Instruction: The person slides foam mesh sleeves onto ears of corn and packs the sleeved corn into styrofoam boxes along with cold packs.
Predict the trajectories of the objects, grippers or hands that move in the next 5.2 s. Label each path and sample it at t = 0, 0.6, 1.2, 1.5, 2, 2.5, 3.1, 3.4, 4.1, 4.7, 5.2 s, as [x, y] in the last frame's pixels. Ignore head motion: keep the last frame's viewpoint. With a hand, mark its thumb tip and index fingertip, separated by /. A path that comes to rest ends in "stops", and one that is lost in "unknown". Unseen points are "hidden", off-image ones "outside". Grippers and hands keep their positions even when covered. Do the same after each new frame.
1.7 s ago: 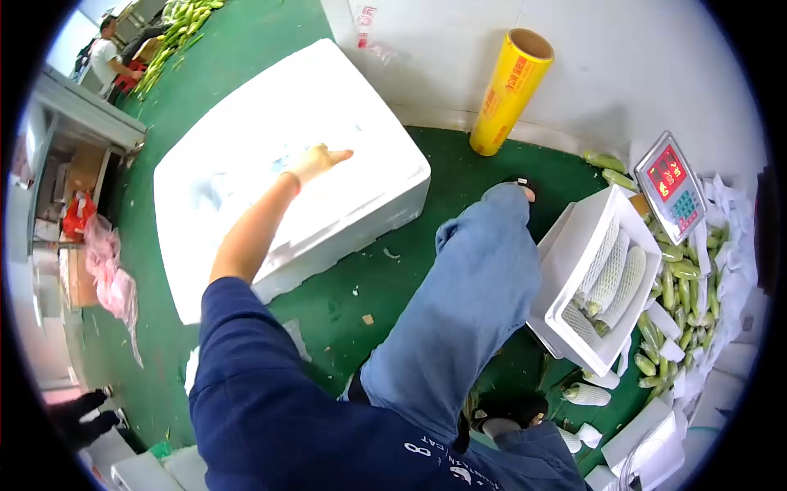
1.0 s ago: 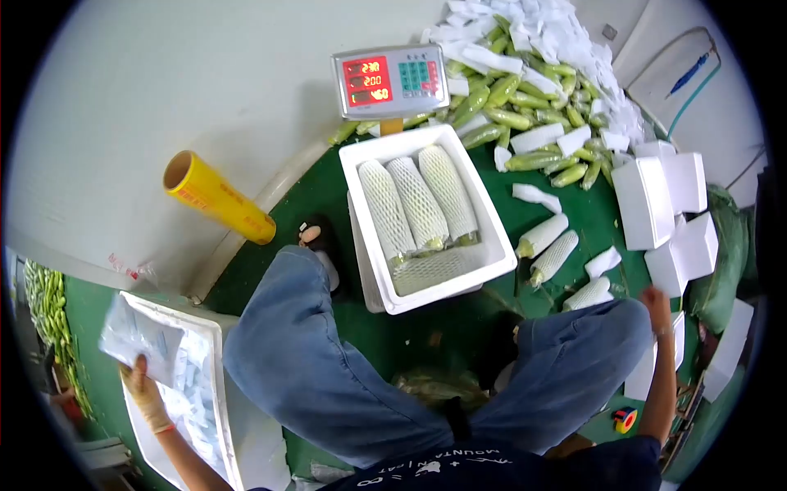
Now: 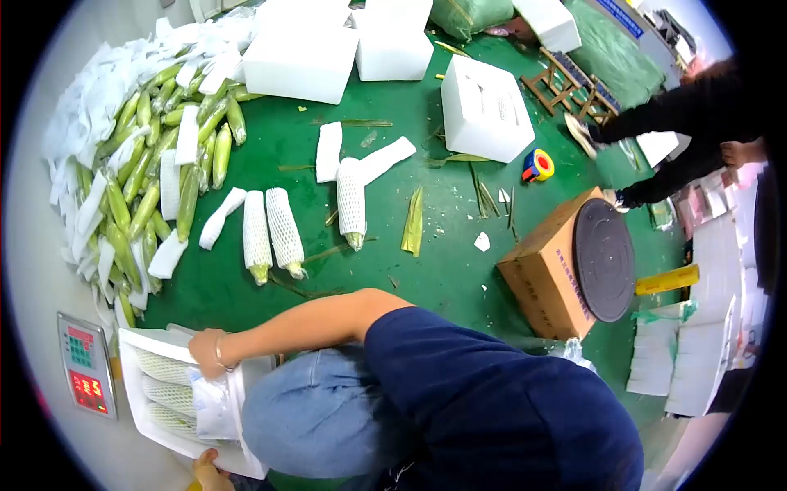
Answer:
cold pack: [216, 405] [499, 107] [641, 278] hidden hidden hidden hidden hidden hidden hidden hidden
styrofoam box of sleeved corn: [191, 399] [484, 78] [620, 267] [630, 247] [630, 247] [630, 247] [630, 247] [630, 247] [630, 247] hidden hidden
empty styrofoam box: [299, 61] [299, 61] [299, 61] [299, 61] [296, 63] [174, 269] [191, 395] [201, 396] [191, 403] stops
sleeved ear of corn: [256, 236] [256, 236] [256, 236] [256, 236] [259, 226] [346, 203] [438, 181] [438, 181] [435, 175] [334, 163] [292, 146]
sleeved ear of corn: [352, 203] [352, 203] [352, 203] [352, 203] [352, 203] [352, 203] [352, 203] [352, 203] [352, 203] [318, 175] [268, 162]
foam mesh sleeve: [221, 217] [221, 217] [221, 217] [221, 217] [221, 217] [221, 217] [221, 217] [221, 217] [221, 217] [275, 233] [251, 207]
foam mesh sleeve: [387, 160] [387, 160] [387, 160] [387, 160] [387, 160] [387, 160] [387, 160] [387, 160] [387, 160] [387, 160] [291, 132]
left hand: [210, 453]/[211, 447] [436, 69]/[419, 68] [423, 180]/[419, 167] [208, 310]/[199, 302] [272, 251]/[241, 246] [309, 267]/[294, 257] [248, 442]/[203, 431] [260, 480]/[231, 454] [227, 257]/[213, 242] [280, 221]/[285, 228] [255, 192]/[256, 206]
right hand: [215, 367]/[214, 358] [540, 127]/[536, 122] [646, 306]/[648, 304] [539, 179]/[540, 141] [335, 84]/[336, 60] [189, 292]/[175, 271] [247, 283]/[250, 277] [470, 244]/[475, 243] [424, 184]/[444, 172] [336, 191]/[348, 162] [281, 135]/[279, 116]

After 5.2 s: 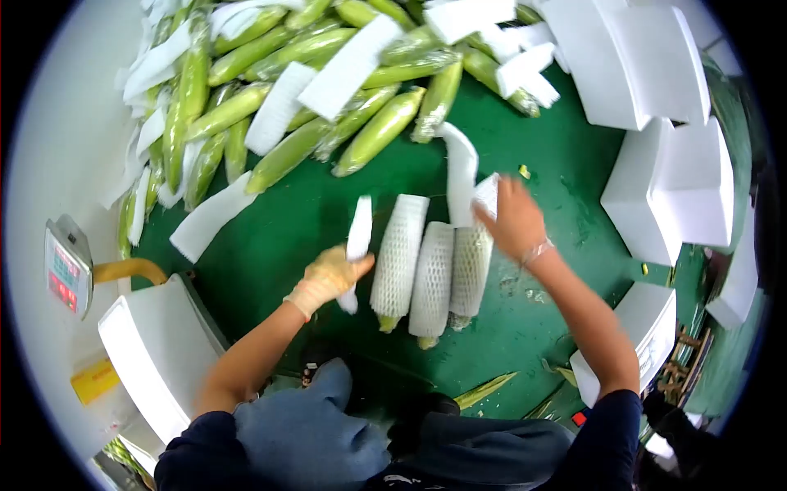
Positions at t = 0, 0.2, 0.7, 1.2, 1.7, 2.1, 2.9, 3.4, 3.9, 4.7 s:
foam mesh sleeve: [358, 245] [358, 177] [349, 22] stops
foam mesh sleeve: [460, 172] [451, 174] [350, 188] [271, 239] [328, 179] [367, 235] [341, 259] stops
foam mesh sleeve: [487, 196] [495, 203] [515, 218] stops
foam mesh sleeve: [211, 217] [211, 217] [211, 217] [211, 217] [211, 217] [223, 254] [348, 134] [280, 177] [304, 202] [239, 235]
foam mesh sleeve: [350, 68] [350, 68] [350, 68] [350, 68] [350, 68] [350, 68] [350, 68] [350, 68] [345, 110] [332, 160]
ear of corn: [289, 155] [289, 155] [289, 155] [302, 154] [326, 167] [364, 228] [328, 260] stops
ear of corn: [379, 131] [379, 131] [379, 131] [379, 131] [379, 131] [379, 131] [390, 114] [315, 192] [305, 206] [245, 238]
left hand: [374, 259]/[362, 261] [355, 193]/[340, 178] [295, 171]/[301, 162] [283, 193]/[294, 200] [321, 192]/[318, 195] [376, 270]/[360, 228] [372, 131]/[368, 125] [310, 175]/[332, 191] [318, 201]/[325, 189] [322, 139]/[333, 122]
right hand: [473, 218]/[495, 184] [444, 134]/[451, 103] [314, 166]/[312, 162] [293, 201]/[302, 204] [350, 197]/[352, 202] [240, 255]/[232, 230] [404, 135]/[399, 145] [348, 154]/[355, 174] [327, 173]/[334, 169] [333, 134]/[339, 130]

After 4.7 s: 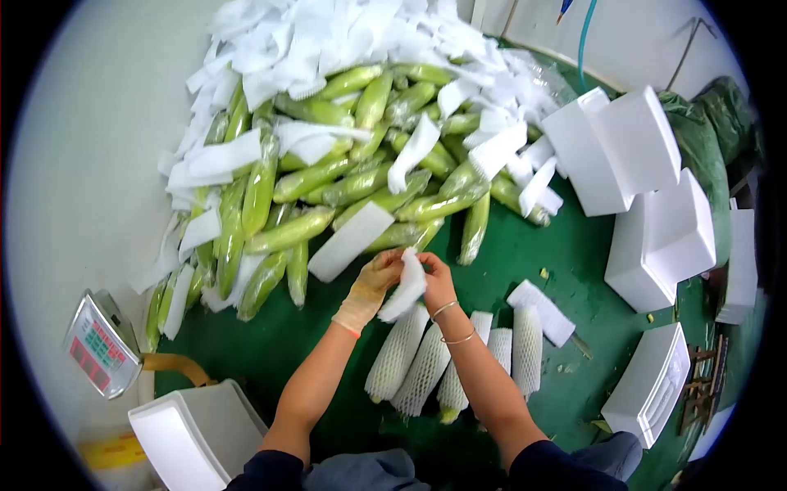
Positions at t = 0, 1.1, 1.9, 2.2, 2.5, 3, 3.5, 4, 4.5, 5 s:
foam mesh sleeve: [541, 312] [541, 312] [541, 312] [541, 312] [541, 312] [541, 312] [541, 312] [541, 312] [559, 311] [467, 273]
foam mesh sleeve: [405, 285] [415, 355] [410, 331] [388, 325] [371, 332] [386, 329] [403, 324] [423, 319] stops
foam mesh sleeve: [350, 242] [350, 242] [350, 242] [359, 251] [408, 306] [359, 254] [332, 335] [393, 257] [462, 279] hidden
ear of corn: [422, 236] [429, 300] [410, 333] [389, 326] [370, 339] [379, 330] [387, 320] [397, 309] stops
ear of corn: [396, 236] [396, 236] [396, 236] [396, 236] [396, 236] [395, 243] [394, 249] [393, 253] [465, 280] hidden
left hand: [406, 269]/[410, 254] [421, 325]/[420, 314] [384, 300]/[379, 298] [365, 312]/[360, 330] [363, 302]/[359, 310] [383, 261]/[386, 247] [382, 290]/[380, 277] [373, 252]/[381, 249] [454, 307]/[451, 277] [441, 241]/[448, 235]
right hand: [408, 263]/[411, 259] [432, 297]/[441, 304] [372, 301]/[378, 280] [386, 239]/[402, 224] [429, 258]/[429, 253] [394, 227]/[396, 229] [398, 293]/[401, 285] [426, 271]/[426, 275] [520, 287]/[523, 278] [482, 232]/[483, 236]

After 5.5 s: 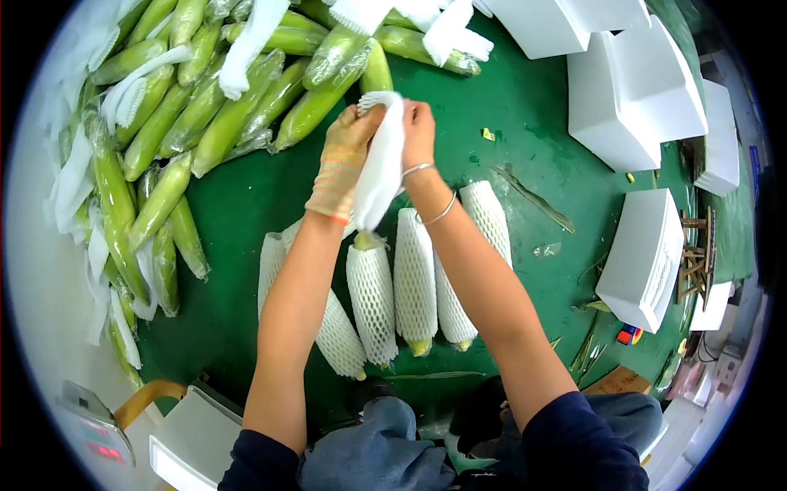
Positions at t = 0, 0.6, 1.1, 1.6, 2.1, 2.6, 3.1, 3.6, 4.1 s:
foam mesh sleeve: [380, 160] [356, 176] [399, 98] [367, 121] [355, 126] [389, 243] [348, 282] stops
foam mesh sleeve: hidden hidden [466, 34] [480, 43] [505, 75] [461, 269] [377, 172] [414, 180] [348, 105]
ear of corn: [376, 71] [384, 100] [398, 98] [367, 121] [354, 126] [388, 243] [348, 282] stops
ear of corn: [334, 55] [334, 55] [334, 55] [334, 55] [334, 55] [334, 55] [334, 55] [408, 108] [343, 90]
left hand: [377, 103]/[380, 106] [368, 133]/[380, 135] [349, 113]/[344, 122] [354, 173]/[342, 121] [341, 176]/[337, 139] [373, 315]/[369, 294] [414, 116]/[421, 101] [405, 151]/[403, 144] [334, 103]/[332, 97]
right hand: [401, 100]/[399, 108] [389, 129]/[405, 146] [396, 116]/[395, 127] [489, 81]/[473, 50] [522, 88]/[513, 61] [531, 247]/[517, 244] [449, 113]/[437, 109] [420, 141]/[431, 154] [377, 103]/[381, 111]

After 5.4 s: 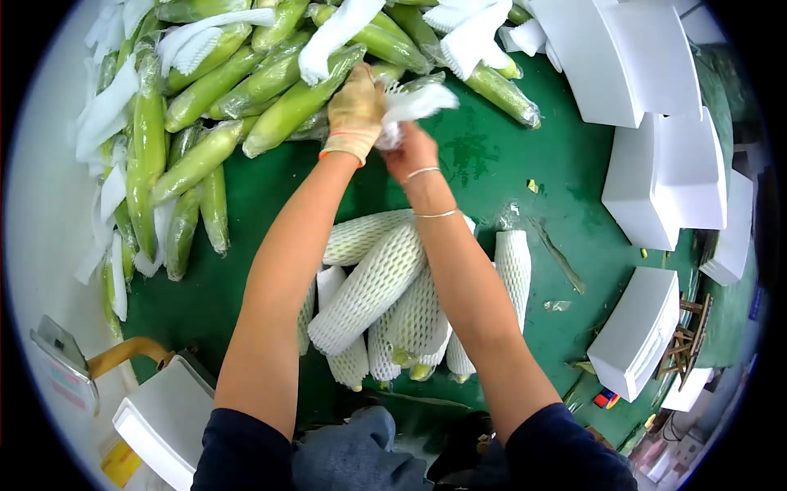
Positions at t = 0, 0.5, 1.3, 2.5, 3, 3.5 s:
foam mesh sleeve: [414, 108] [356, 200] [371, 119] [311, 178] stops
foam mesh sleeve: [473, 39] [473, 39] [473, 39] [250, 135] [304, 306] [315, 87]
ear of corn: [406, 92] [386, 168] [373, 115] [311, 177] stops
ear of corn: [299, 104] [299, 104] [299, 104] [279, 88] [332, 181] [327, 89]
left hand: [382, 80]/[365, 75] [389, 217]/[385, 190] [362, 135]/[342, 123] [250, 102]/[245, 95] [310, 208]/[329, 197] [302, 103]/[299, 107]
right hand: [408, 107]/[396, 103] [402, 204]/[411, 215] [373, 160]/[380, 162] [306, 104]/[294, 108] [341, 174]/[361, 204] [355, 72]/[350, 85]

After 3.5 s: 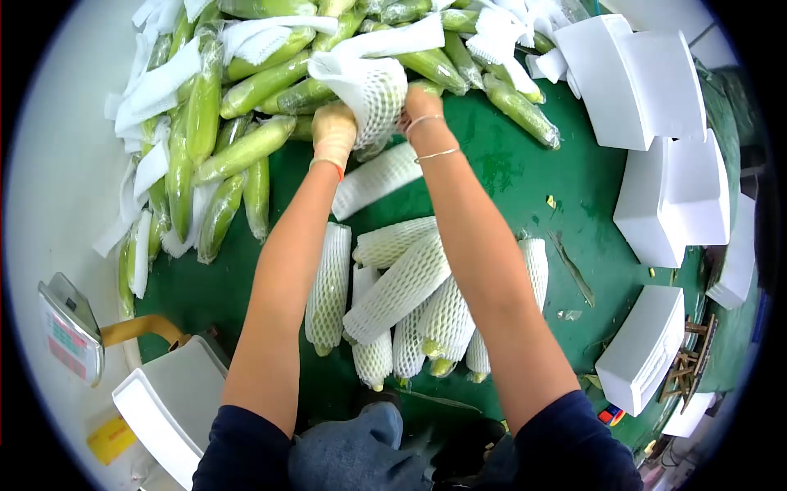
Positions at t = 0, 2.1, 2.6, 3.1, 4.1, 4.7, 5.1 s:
foam mesh sleeve: [387, 42] [427, 79] [434, 115] [368, 168] [361, 147] [439, 132] [503, 104]
foam mesh sleeve: [366, 96] [381, 222] stops
ear of corn: [375, 98] [381, 222] stops
ear of corn: [399, 106] [399, 106] [418, 102] [423, 143] [407, 129] [442, 136] [510, 141]
left hand: [351, 109]/[347, 113] [407, 64]/[407, 52] [405, 115]/[390, 115] [410, 163]/[414, 149] [375, 118]/[383, 102] [398, 80]/[394, 94] [492, 126]/[501, 133]
right hand: [404, 86]/[399, 97] [459, 68]/[447, 64] [402, 132]/[397, 129] [422, 155]/[439, 175] [406, 96]/[410, 108] [453, 109]/[455, 101] [510, 149]/[504, 129]

